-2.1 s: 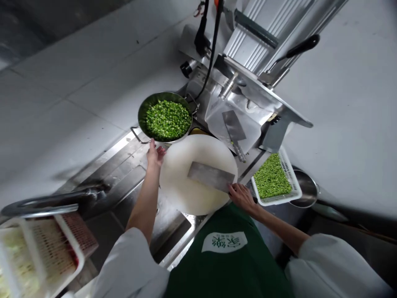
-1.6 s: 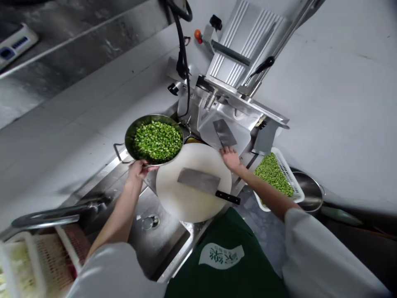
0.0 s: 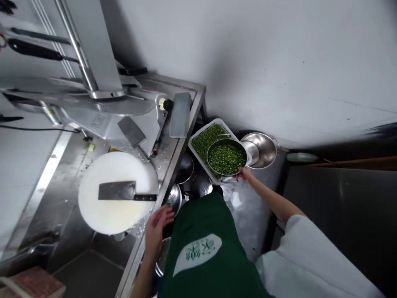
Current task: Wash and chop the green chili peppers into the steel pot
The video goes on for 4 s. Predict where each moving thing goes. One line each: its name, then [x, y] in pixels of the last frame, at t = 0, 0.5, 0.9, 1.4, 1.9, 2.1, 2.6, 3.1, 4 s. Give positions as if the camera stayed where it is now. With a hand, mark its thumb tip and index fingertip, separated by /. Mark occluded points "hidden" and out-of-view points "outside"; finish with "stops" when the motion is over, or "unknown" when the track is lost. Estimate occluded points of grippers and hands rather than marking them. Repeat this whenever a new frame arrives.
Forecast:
black-handled cleaver: [122, 191] [122, 191] [122, 191] [121, 193] [72, 228] [50, 242] [29, 265] [22, 267] [70, 197]
steel pot of chopped green chilies: [226, 157] [218, 145] stops
left hand: [168, 213]/[166, 207] [151, 249]/[149, 252] [132, 251]/[134, 251] [65, 271]/[69, 269] [50, 241]/[51, 240] [48, 254]/[48, 250] [27, 287]/[38, 273] outside [96, 241]/[103, 236]
right hand: [237, 169]/[239, 167] [230, 151]/[231, 152] [211, 149]/[211, 148] [141, 202]/[137, 194] [86, 237]/[106, 227] [60, 249]/[85, 233] [42, 262]/[63, 246] [52, 254]/[58, 246] [95, 200]/[98, 188]

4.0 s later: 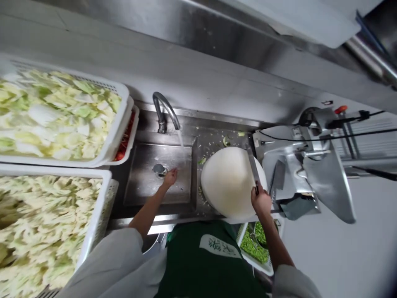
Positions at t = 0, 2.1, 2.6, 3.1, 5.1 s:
black-handled cleaver: [254, 170] outside hidden hidden hidden
leafy cauliflower head: [11, 217] outside outside outside outside
right hand: [254, 189]/[258, 183] outside unknown

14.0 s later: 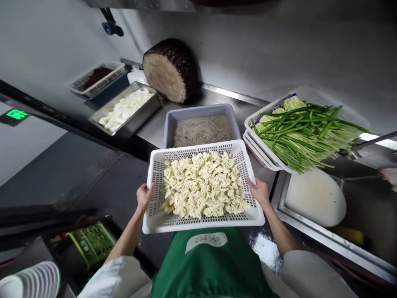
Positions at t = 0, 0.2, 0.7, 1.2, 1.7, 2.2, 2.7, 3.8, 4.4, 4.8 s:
white basket of cauliflower florets: [202, 185] [195, 181] [194, 168] [195, 164] stops
left hand: [153, 183]/[148, 190] [148, 175]/[144, 182] [149, 159]/[147, 164] [191, 150]/[194, 143] [168, 156]/[166, 150] [183, 146]/[185, 141] [194, 165]/[197, 160] [187, 163]/[188, 155] [197, 170]/[201, 162] [228, 150]/[228, 142]
right hand: [247, 179]/[248, 185] [240, 175]/[242, 181] [237, 163]/[239, 168] [236, 157]/[241, 157] [189, 168]/[190, 156] [196, 172]/[195, 161] [205, 153]/[204, 144] [200, 178]/[197, 181] [214, 175]/[211, 175] [239, 188]/[239, 186]

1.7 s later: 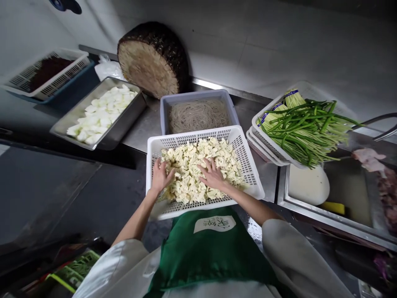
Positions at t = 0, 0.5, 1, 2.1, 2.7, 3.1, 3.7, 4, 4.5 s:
left hand: [174, 166]/[169, 159] [187, 152]/[186, 145] [205, 173]/[205, 165] [195, 170]/[194, 161] [210, 177]/[211, 168] [235, 150]/[232, 141] [231, 180]/[233, 169] [224, 171]/[226, 161] [194, 163]/[192, 154]
right hand: [199, 176]/[197, 162] [207, 179]/[203, 167] [213, 156]/[209, 147] [213, 184]/[209, 187] [231, 182]/[228, 181] [257, 189]/[256, 187] [263, 185]/[263, 185] stops

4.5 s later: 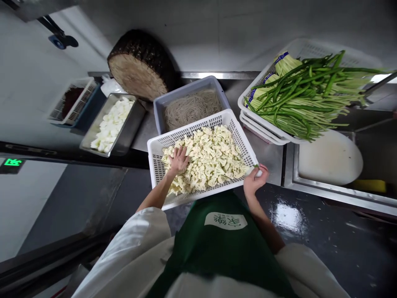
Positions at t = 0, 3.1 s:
left hand: [188, 156]/[186, 147] [194, 171]/[193, 159]
right hand: [257, 168]/[257, 168] [262, 231]/[261, 231]

